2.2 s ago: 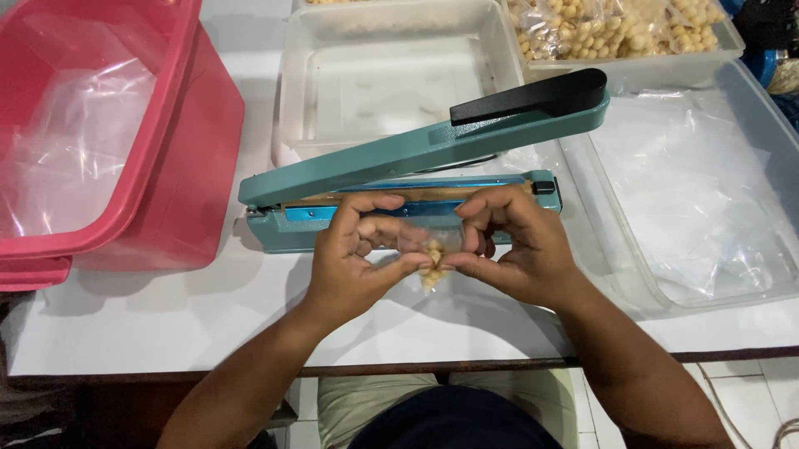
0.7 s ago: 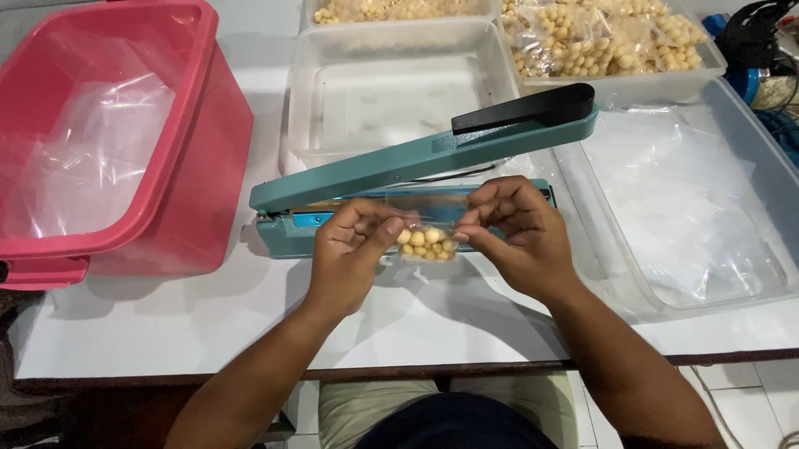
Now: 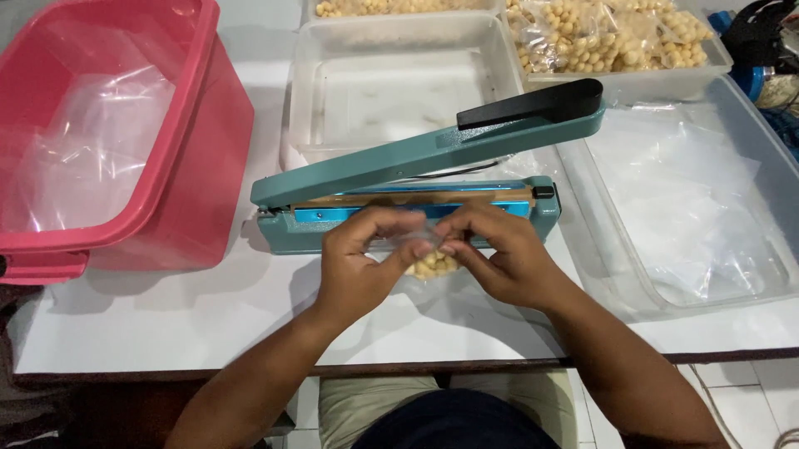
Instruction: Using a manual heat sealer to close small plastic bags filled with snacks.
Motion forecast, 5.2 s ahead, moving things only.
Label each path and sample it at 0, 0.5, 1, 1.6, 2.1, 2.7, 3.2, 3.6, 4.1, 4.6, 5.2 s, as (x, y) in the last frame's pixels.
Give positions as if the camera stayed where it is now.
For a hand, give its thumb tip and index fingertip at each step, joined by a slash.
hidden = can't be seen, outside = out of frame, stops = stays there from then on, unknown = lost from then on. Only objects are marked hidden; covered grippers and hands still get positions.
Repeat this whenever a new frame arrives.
small clear bag of round snacks: (432, 258) (433, 236) (430, 232) (432, 231) (433, 230) (433, 234) (434, 236) (435, 233) (430, 273) (434, 291) (424, 262)
left hand: (433, 244)/(421, 219) (420, 227)/(419, 219) (415, 223)/(418, 218) (420, 225)/(418, 217) (408, 219)/(411, 222) (399, 221)/(404, 231) (449, 267)/(434, 235) (447, 271)/(428, 233) (428, 302)/(419, 266) (432, 317)/(430, 281) (433, 292)/(423, 270)
right hand: (445, 242)/(439, 233) (454, 237)/(459, 221) (448, 238)/(454, 222) (443, 239)/(447, 226) (461, 224)/(462, 229) (462, 223)/(466, 238) (465, 225)/(469, 239) (469, 221)/(470, 232) (459, 238)/(460, 201) (475, 258)/(436, 246) (454, 226)/(415, 214)

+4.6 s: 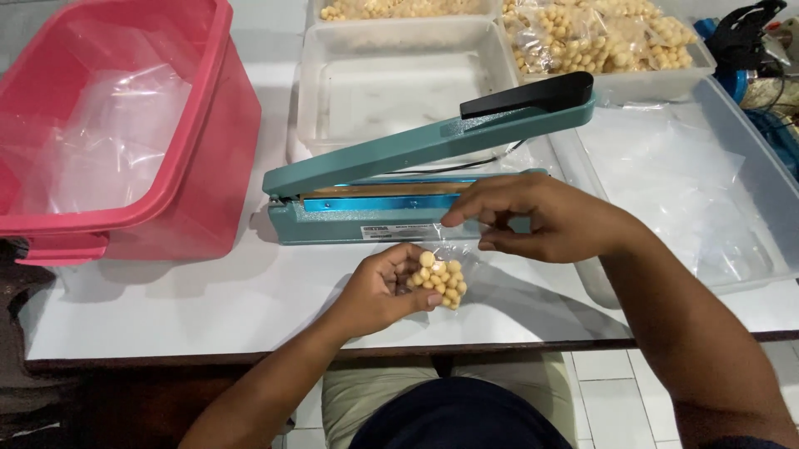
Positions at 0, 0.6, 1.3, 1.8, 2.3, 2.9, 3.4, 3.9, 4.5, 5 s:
small clear bag of round snacks: (441, 271) (430, 247) (425, 242) (431, 244) (432, 245) (424, 232) (425, 237) (424, 231) (411, 220) (408, 223)
left hand: (438, 297)/(435, 265) (439, 275)/(428, 257) (432, 268)/(418, 238) (432, 259)/(425, 233) (416, 240)/(417, 232) (401, 226)/(404, 235) (423, 261)/(399, 230) (418, 255)/(408, 243) (405, 230)/(397, 235) (399, 226)/(392, 235)
right hand: (480, 237)/(444, 225) (460, 210)/(423, 199) (459, 260)/(467, 209) (442, 262)/(447, 241) (446, 241)/(448, 230) (442, 223)/(442, 231) (451, 223)/(453, 236) (448, 220)/(447, 217) (433, 247)/(444, 221) (414, 259)/(416, 192)

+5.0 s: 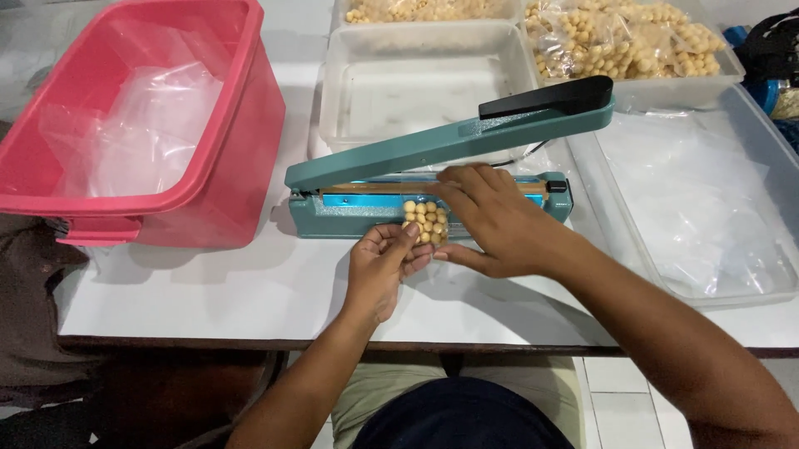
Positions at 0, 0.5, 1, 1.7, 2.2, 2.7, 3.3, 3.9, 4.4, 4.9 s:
small clear bag of round snacks: (424, 218) (422, 211) stops
teal heat sealer with black-handled lever: (442, 161) (442, 161) (442, 161) (442, 161) (442, 161) (442, 161) (442, 161) (442, 161) (441, 163) (435, 182)
left hand: (416, 222)/(408, 231) (412, 224)/(413, 232) (410, 221)/(412, 232) (418, 232)/(422, 233) (418, 226)/(420, 230) (420, 235)/(420, 231) (418, 234)/(419, 230) (423, 231)/(424, 229) stops
right hand: (430, 253)/(433, 189) (418, 238)/(410, 184) (421, 236)/(405, 175) (413, 238)/(401, 173) (414, 229)/(401, 172) (413, 234)/(399, 172) (413, 232)/(405, 172) (443, 257)/(451, 187) (472, 140)/(489, 63) (478, 167)/(495, 105)

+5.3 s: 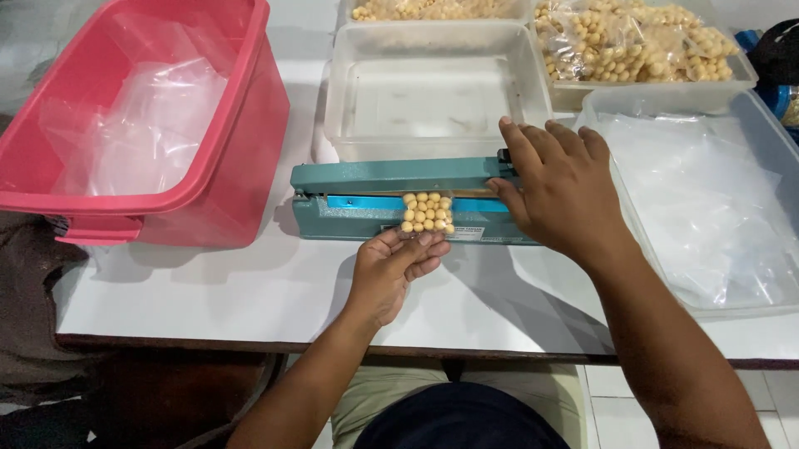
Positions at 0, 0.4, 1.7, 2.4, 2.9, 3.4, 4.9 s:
left hand: (429, 237)/(432, 227) (429, 237)/(432, 228) (460, 246)/(435, 164) (462, 248)/(435, 165) (463, 248)/(435, 164) (463, 248)/(435, 164) (436, 223)/(441, 221)
right hand: (494, 182)/(507, 124) (492, 184)/(507, 126) (492, 183)/(507, 136) (490, 185)/(506, 138) (488, 185)/(504, 139) (487, 185)/(505, 141) (491, 177)/(509, 128)

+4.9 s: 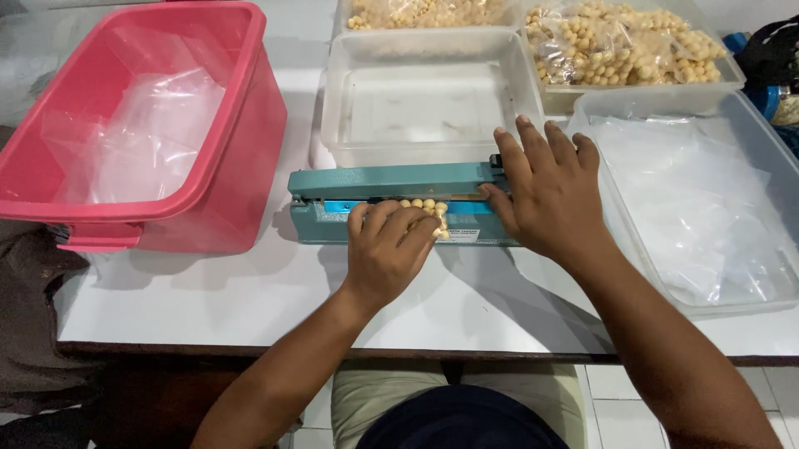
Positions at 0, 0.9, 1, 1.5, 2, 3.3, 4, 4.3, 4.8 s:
small clear bag of round snacks: (426, 216) (422, 208) (423, 207) (421, 231) (433, 231) (451, 224) (445, 229) (458, 258) (452, 257)
teal heat sealer with black-handled lever: (432, 196) (437, 174) (438, 171) (448, 158) stops
left hand: (430, 226)/(435, 224) (429, 217)/(430, 214) (431, 219)/(425, 212) (404, 232)/(397, 219) (416, 233)/(417, 208) (444, 251)/(429, 242) (437, 244)/(428, 236) (451, 265)/(439, 259) (455, 290)/(435, 250)
right hand: (484, 181)/(500, 133) (469, 153)/(485, 78) (469, 150)/(485, 88) (497, 242)/(495, 216) (495, 225)/(515, 170) (449, 248)/(458, 239) (459, 240)/(456, 223) (483, 225)/(485, 221) (485, 220)/(485, 217)

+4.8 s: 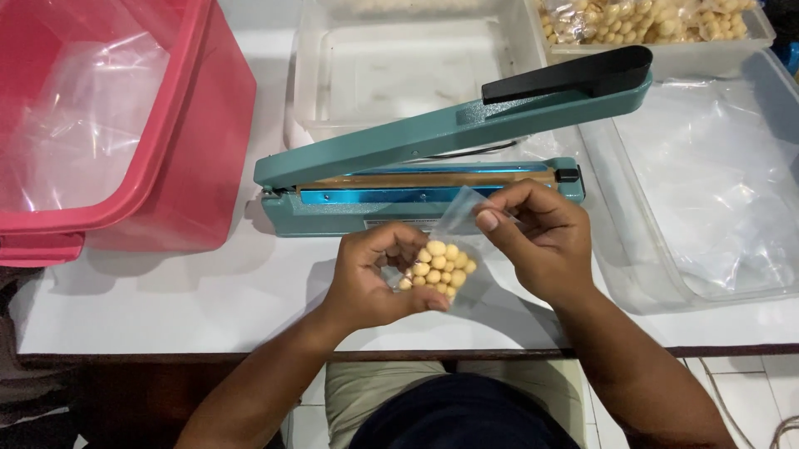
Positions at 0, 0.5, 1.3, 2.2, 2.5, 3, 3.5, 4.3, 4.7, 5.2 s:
small clear bag of round snacks: (443, 261) (421, 243) (420, 238) (439, 222) (438, 224) (434, 219) (437, 223) (449, 291) (445, 274) (441, 262)
left hand: (448, 301)/(424, 252) (426, 246)/(415, 254) (413, 249)/(419, 256) (428, 249)/(410, 212) (436, 245)/(423, 223) (430, 237)/(420, 225) (428, 240)/(420, 235) (440, 302)/(437, 276) (444, 289)/(436, 262) (443, 277)/(426, 254)
right hand: (481, 215)/(481, 210) (525, 251)/(485, 199) (482, 249)/(480, 192) (442, 256)/(447, 220) (441, 247)/(443, 218) (435, 250)/(442, 223) (434, 247)/(446, 235) (461, 306)/(452, 277) (447, 287)/(449, 268) (440, 276)/(448, 264)

